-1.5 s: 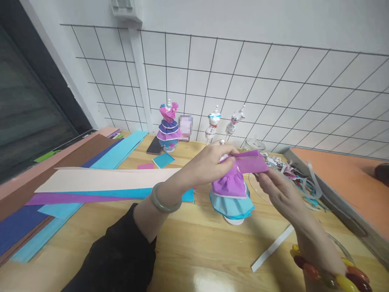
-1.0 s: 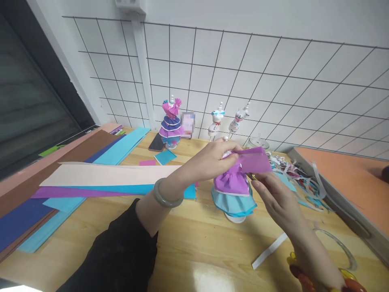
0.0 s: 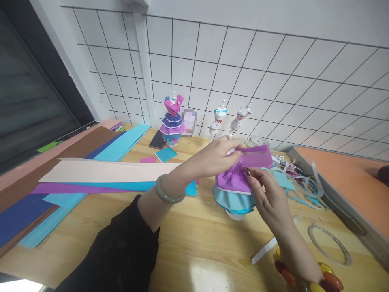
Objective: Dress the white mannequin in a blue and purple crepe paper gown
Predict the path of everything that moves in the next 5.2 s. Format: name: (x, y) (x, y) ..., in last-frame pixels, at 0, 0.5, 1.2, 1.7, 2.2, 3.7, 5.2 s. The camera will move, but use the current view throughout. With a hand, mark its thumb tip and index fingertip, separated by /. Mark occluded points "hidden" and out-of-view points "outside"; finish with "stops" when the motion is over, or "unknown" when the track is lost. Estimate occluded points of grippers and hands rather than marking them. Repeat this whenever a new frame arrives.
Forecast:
small purple crepe paper piece with white trim: (257, 157) (260, 158) (258, 158) (257, 158) (256, 157) (258, 158) (257, 168)
left hand: (241, 153)/(247, 156) (241, 152)/(250, 156) (240, 159)/(253, 155) (241, 160)/(252, 155) (240, 161)/(252, 154) (240, 162)/(252, 154) (241, 161)/(258, 154)
right hand: (249, 178)/(244, 173) (249, 175)/(244, 176) (248, 172)/(242, 165) (247, 172)/(241, 164) (248, 173)/(245, 174) (247, 172)/(241, 167) (250, 174)/(246, 166)

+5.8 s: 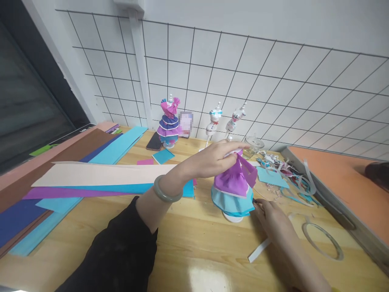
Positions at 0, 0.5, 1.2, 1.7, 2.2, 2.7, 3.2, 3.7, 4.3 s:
white mannequin in purple and blue paper gown: (232, 186) (235, 187) (236, 188) (234, 186) (232, 184) (233, 184) (232, 182) (237, 177) (234, 181)
yellow and black thread snips: (258, 205) (265, 221) stops
small purple crepe paper piece with white trim: (249, 170) (262, 171) (282, 169) (260, 203) hidden hidden hidden hidden (260, 208)
left hand: (236, 156)/(255, 149) (242, 162)/(265, 152) (247, 162)/(276, 136) (242, 150)/(256, 129) (240, 150)/(255, 127) (240, 149)/(250, 124) (239, 149)/(246, 123) (248, 152)/(254, 126) (250, 151)/(252, 125)
right hand: (252, 204)/(253, 204) (269, 181)/(269, 161) (273, 164)/(269, 161) (262, 196)/(260, 192) (238, 183)/(236, 160) (240, 180)/(237, 158) (231, 178)/(234, 154) (223, 172)/(233, 153) (254, 160)/(234, 154)

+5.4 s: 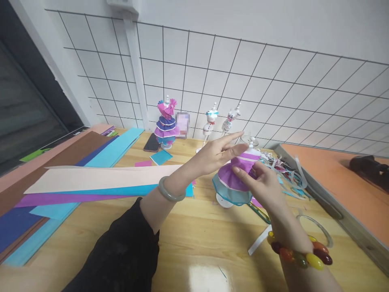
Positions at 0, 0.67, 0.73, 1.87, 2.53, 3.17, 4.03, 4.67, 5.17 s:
white mannequin in purple and blue paper gown: (238, 177) (243, 180) (244, 180) (252, 180) (246, 182) (242, 156) (227, 157) (230, 160) (232, 159)
left hand: (249, 151)/(246, 134) (242, 179)/(249, 171) (241, 180)/(248, 171) (249, 162)/(246, 164) (242, 164)/(237, 169) (216, 139)/(221, 140) (222, 149)/(226, 138) (232, 156)/(236, 144) (233, 144)/(235, 137)
right hand: (234, 168)/(234, 165) (245, 184)/(247, 167) (251, 182)/(254, 166) unknown

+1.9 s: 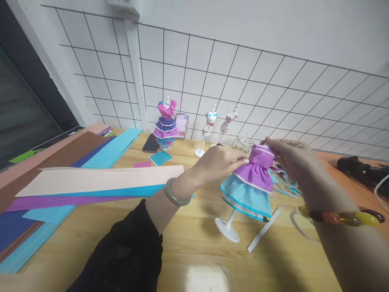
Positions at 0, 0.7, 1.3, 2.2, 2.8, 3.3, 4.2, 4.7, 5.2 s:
white mannequin in purple and blue paper gown: (251, 179) (245, 182) (241, 156) (227, 158) (230, 161) (231, 159) (229, 159) stops
left hand: (248, 162)/(246, 164) (242, 164)/(237, 169) (217, 140)/(221, 141) (222, 150)/(226, 139) (231, 157)/(235, 145) (233, 145)/(234, 139) (233, 150)/(234, 146) (230, 158)/(232, 146) (216, 134)/(219, 136)

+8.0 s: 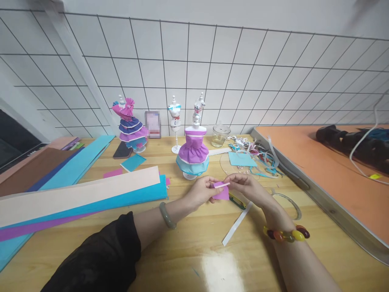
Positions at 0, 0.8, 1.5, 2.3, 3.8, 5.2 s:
small purple crepe paper piece with white trim: (221, 191) (221, 192) (221, 191) (220, 193) (221, 192) (226, 202)
left hand: (225, 189)/(221, 184) (219, 184)/(224, 178) (218, 184)/(224, 184) (221, 187)/(224, 188) (221, 183)/(221, 187) (218, 200)/(219, 203)
right hand: (226, 183)/(224, 185) (227, 185)/(225, 186) (228, 179)/(226, 179) (223, 183)/(221, 180) (221, 189)/(218, 181) (234, 190)/(231, 198)

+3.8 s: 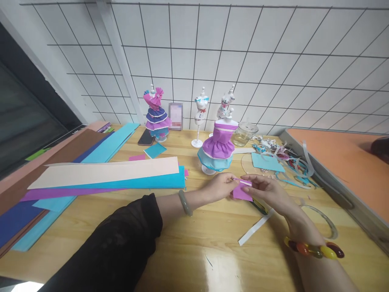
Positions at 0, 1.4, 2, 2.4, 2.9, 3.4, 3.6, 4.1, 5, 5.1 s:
small purple crepe paper piece with white trim: (243, 191) (250, 202) (207, 214) (207, 211) (209, 209) (212, 206) stops
stack of pale pink, teal and purple crepe paper strips: (108, 176) (108, 176) (106, 177) (98, 176) (100, 174) (105, 173) stops
left hand: (242, 182)/(241, 186) (237, 198)/(238, 201) (152, 176)/(164, 170) (144, 158)/(153, 148) (146, 155)/(149, 146) (149, 154)/(155, 147) (160, 162)/(164, 156) (155, 173)/(170, 164) (175, 167)/(175, 167) (175, 168)/(174, 167)
right hand: (243, 188)/(239, 180) (259, 191)/(253, 199) (213, 213)/(211, 219) (213, 211)/(210, 215) (213, 211)/(209, 214) (213, 206)/(208, 204) stops

